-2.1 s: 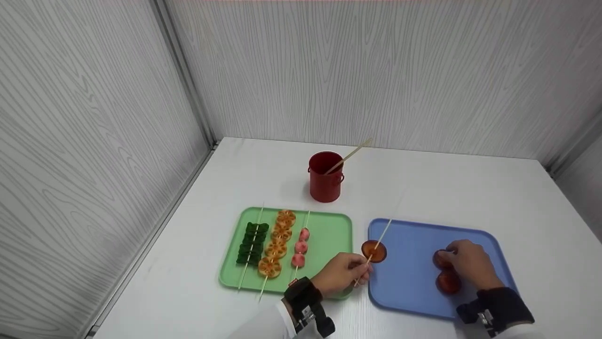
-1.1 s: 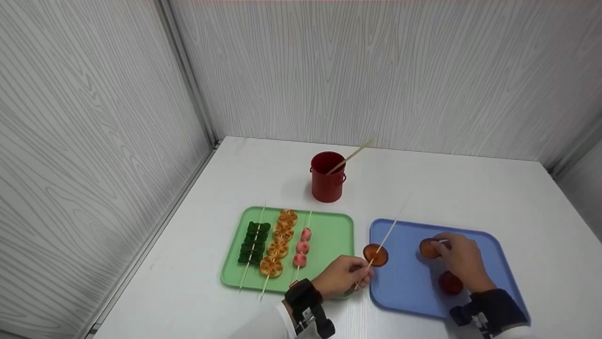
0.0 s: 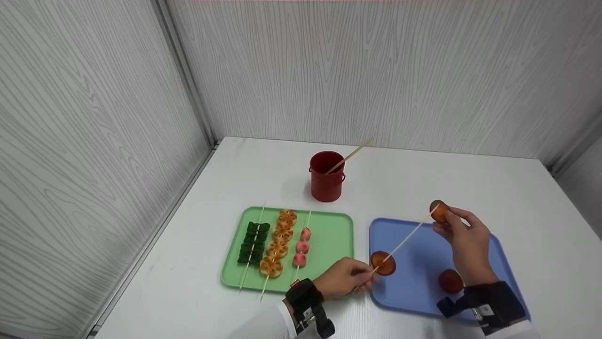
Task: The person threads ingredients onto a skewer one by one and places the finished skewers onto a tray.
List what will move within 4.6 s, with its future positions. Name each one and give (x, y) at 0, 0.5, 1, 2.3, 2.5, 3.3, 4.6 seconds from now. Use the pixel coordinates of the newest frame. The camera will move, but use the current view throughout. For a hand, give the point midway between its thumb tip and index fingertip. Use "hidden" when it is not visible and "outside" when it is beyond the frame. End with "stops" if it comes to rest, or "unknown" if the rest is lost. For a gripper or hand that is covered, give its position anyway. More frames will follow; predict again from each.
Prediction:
brown mushroom cap: (439, 211) (448, 206) (447, 207) (424, 220) (415, 225) (407, 235) (395, 240)
right hand: (440, 206) (450, 202) (450, 201) (429, 214) (417, 220) (408, 230) (397, 236)

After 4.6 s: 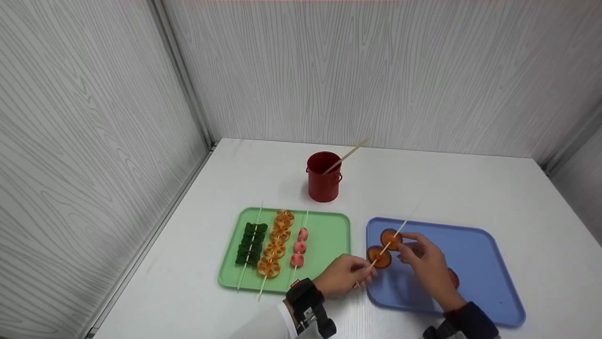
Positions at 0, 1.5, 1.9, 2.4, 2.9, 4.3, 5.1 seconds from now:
bamboo skewer with brown mushroom: (385, 250) (384, 251) (383, 251) (383, 252) (385, 254) (394, 260) (393, 258)
brown mushroom cap: (391, 239) (391, 241) (390, 241) (390, 243) (392, 246) (398, 255) (398, 252)
brown mushroom cap: (451, 279) (446, 280) (440, 280) (430, 268) (438, 236) (442, 215) (431, 220)
right hand: (393, 234) (437, 268) (430, 271) (426, 255) (441, 226) (444, 211) (433, 215)

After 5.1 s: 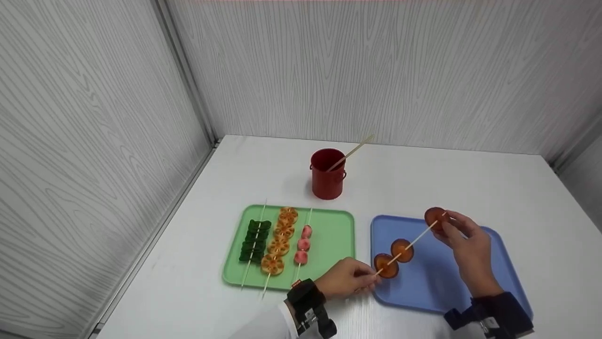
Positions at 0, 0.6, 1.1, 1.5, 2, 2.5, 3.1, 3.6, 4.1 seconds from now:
bamboo skewer with brown mushroom: (398, 256) (395, 253) (393, 252) (391, 251) (378, 245) (348, 242) (334, 246) stops
brown mushroom cap: (403, 250) (401, 245) (399, 245) (398, 244) (382, 237) (350, 230) (334, 239) (332, 243) (332, 244)
brown mushroom cap: (436, 218) (420, 225) (414, 229) (412, 228) (395, 221) (355, 212) (336, 223) (334, 226) (333, 227)
left hand: (374, 276) (376, 272) (375, 273) (373, 271) (362, 268) (343, 265) (331, 270) (332, 272) (331, 276)
right hand: (438, 213) (422, 220) (415, 223) (413, 222) (409, 220) (405, 235) (389, 276) (385, 294) (386, 296)

